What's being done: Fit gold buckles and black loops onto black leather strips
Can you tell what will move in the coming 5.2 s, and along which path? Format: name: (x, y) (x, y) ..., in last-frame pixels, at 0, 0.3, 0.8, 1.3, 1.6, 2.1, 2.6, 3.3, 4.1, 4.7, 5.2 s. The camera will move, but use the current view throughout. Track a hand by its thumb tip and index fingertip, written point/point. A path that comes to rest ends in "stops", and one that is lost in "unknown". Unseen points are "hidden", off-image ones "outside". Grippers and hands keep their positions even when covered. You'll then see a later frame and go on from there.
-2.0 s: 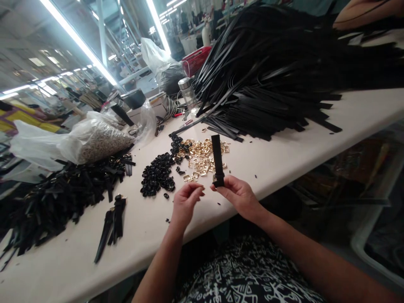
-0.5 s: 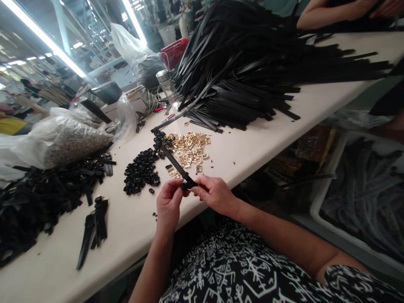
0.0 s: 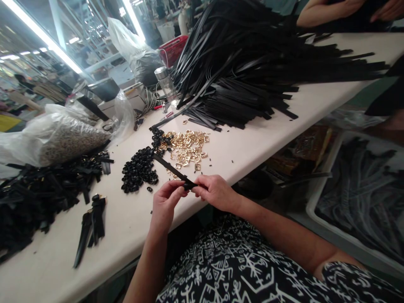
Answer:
black leather strip with gold buckle: (177, 173) (179, 174) (178, 175) (176, 181) (174, 186) (168, 192) hidden hidden hidden hidden hidden
black leather strip: hidden hidden hidden hidden hidden hidden hidden hidden hidden (226, 119) (205, 149)
left hand: (183, 187)/(183, 183) (190, 189)/(188, 185) (193, 192)/(192, 189) (179, 183)/(181, 183) (186, 186)/(188, 183) (182, 193)/(186, 192) (102, 208)/(105, 204) unknown
right hand: (192, 189)/(194, 192) (194, 190)/(196, 193) (193, 201)/(189, 197) (192, 193)/(195, 195) (193, 193)/(198, 197) (182, 202)/(188, 203) (192, 184)/(194, 181) (202, 177)/(200, 179) (207, 125)/(212, 121) (220, 118)/(221, 121) (216, 155)/(219, 167)

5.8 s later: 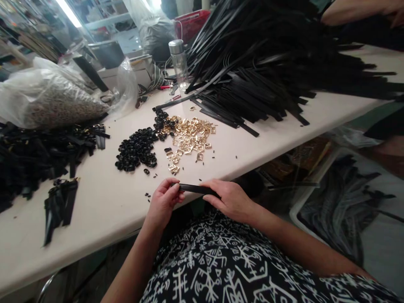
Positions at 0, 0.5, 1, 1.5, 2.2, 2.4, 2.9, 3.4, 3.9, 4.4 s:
black leather strip: (199, 189) (201, 192) (201, 185) (196, 192) (194, 190) (194, 190) (191, 188) (191, 188) (202, 180) (191, 175)
small black loop: hidden hidden hidden hidden hidden hidden hidden hidden (141, 162) (170, 176)
left hand: (180, 185)/(177, 183) (188, 189)/(187, 183) (184, 199)/(186, 197) (184, 189)/(181, 180) (182, 186)/(178, 175) (181, 186)/(178, 174) (179, 186)/(179, 178) (175, 185)/(176, 178) (142, 161)/(144, 161) (167, 173)/(166, 178)
right hand: (205, 197)/(199, 189) (196, 192)/(195, 192) (199, 188)/(198, 187) (199, 185)/(195, 190) (187, 193)/(186, 189) (188, 191)/(187, 189) (186, 190)/(186, 189) (188, 187)/(190, 190) (196, 181)/(197, 182) (184, 176)/(186, 177)

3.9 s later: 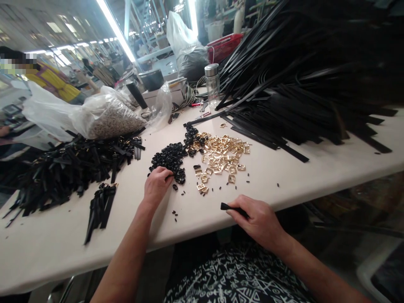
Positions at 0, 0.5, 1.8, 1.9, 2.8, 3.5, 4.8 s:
black leather strip: (237, 210) (227, 204) (227, 211) (229, 207) (225, 209) (224, 208) (233, 213)
small black loop: (170, 177) (202, 200) (228, 211) (230, 208) hidden hidden hidden
gold buckle: hidden hidden hidden (200, 180) (211, 184) (216, 197) (219, 209)
left hand: (171, 176)/(174, 176) (200, 197)/(197, 202) (207, 195)/(207, 196) (202, 184)/(202, 183) (208, 180)/(202, 180) (214, 203)/(209, 195) (220, 211)/(213, 208)
right hand: (229, 209)/(230, 210) (218, 204)/(220, 205) (232, 213)/(229, 216) (232, 209)/(230, 213) (223, 210)/(227, 215) (224, 208)/(225, 215) (229, 215)/(221, 213)

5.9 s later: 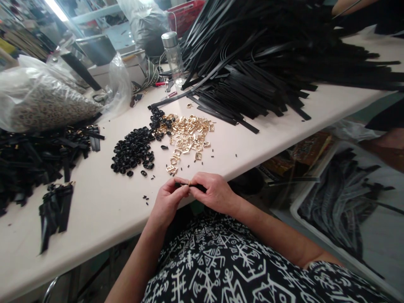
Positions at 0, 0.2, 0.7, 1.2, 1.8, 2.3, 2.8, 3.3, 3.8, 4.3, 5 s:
black leather strip: (196, 186) (193, 185) (190, 183) (189, 181) (191, 183) (191, 186) (190, 185) (189, 189) stops
gold buckle: (189, 185) (186, 184) (191, 183) (191, 182) (190, 183) (190, 186) (191, 187) (191, 191) (193, 192) stops
left hand: (188, 187)/(187, 185) (185, 186)/(183, 183) (193, 186)/(188, 182) (191, 183)/(187, 180) (186, 180)/(185, 183) (189, 183)/(185, 185) (188, 186)/(186, 184) (192, 188)/(184, 193) (191, 190)/(187, 191) (191, 191)/(185, 195) (190, 191)/(188, 195)
right hand: (191, 188)/(190, 192) (191, 188)/(188, 189) (195, 187)/(194, 192) (196, 186)/(193, 189) (194, 185)/(192, 188) (191, 192)/(192, 198) (190, 190)/(192, 199) (192, 195)/(194, 203) (193, 192)/(196, 201) (194, 194)/(197, 203) (194, 195)/(197, 205)

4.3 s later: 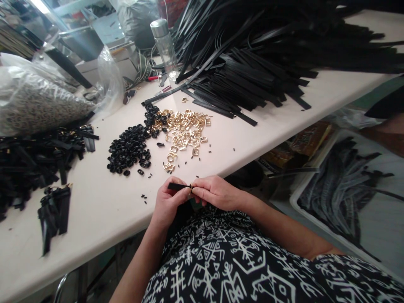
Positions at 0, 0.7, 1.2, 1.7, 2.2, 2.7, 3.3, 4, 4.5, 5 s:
black leather strip: (187, 188) (189, 188) (190, 186) (192, 194) (194, 188) (187, 158) (186, 135) (180, 144) (171, 149) (167, 161)
small black loop: hidden hidden hidden hidden hidden (188, 152) (189, 145) (185, 153) (175, 156) (173, 166)
gold buckle: (191, 189) (192, 190) (190, 190) (191, 189) (188, 187) (184, 167) (193, 162) hidden hidden hidden
small black loop: hidden hidden hidden hidden hidden hidden hidden (146, 163) (164, 166) (177, 176)
left hand: (189, 188)/(183, 192) (188, 189)/(186, 193) (188, 187)/(184, 188) (187, 193)/(187, 187) (190, 191)/(189, 192) (185, 171)/(186, 170) (184, 171)/(186, 169) (147, 164)/(148, 164) (164, 168)/(160, 171) (174, 177)/(169, 176)
right hand: (192, 191)/(196, 200) (192, 192)/(195, 202) (192, 191)/(200, 200) (192, 191)/(203, 200) (195, 185)/(205, 185) (187, 176)/(186, 167) (191, 160)/(188, 162) (190, 165)/(191, 170) (180, 170)/(183, 174) (182, 179)/(183, 183)

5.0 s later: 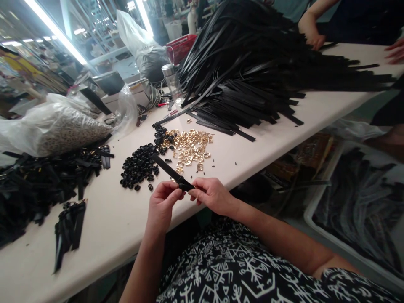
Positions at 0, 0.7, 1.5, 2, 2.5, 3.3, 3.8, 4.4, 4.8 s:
black leather strip: (175, 175) (181, 182) (175, 179) (169, 190) (163, 194) hidden hidden hidden hidden
small black loop: (184, 189) (188, 194) (188, 189) (186, 192) (179, 196) hidden hidden hidden hidden
black leather strip: hidden hidden hidden hidden hidden (231, 132) (217, 134) (197, 194) (199, 196)
left hand: (181, 190)/(177, 189) (186, 198)/(185, 193) (181, 191)/(178, 187) (182, 191)/(181, 187) (173, 191)/(176, 191) unknown
right hand: (188, 191)/(189, 196) (193, 198)/(200, 201) (189, 192)/(188, 196) (190, 194)/(191, 199) (184, 196)/(184, 197) (222, 134)/(220, 132) (221, 133)/(219, 139) (211, 195)/(207, 196) (197, 200)/(194, 195)

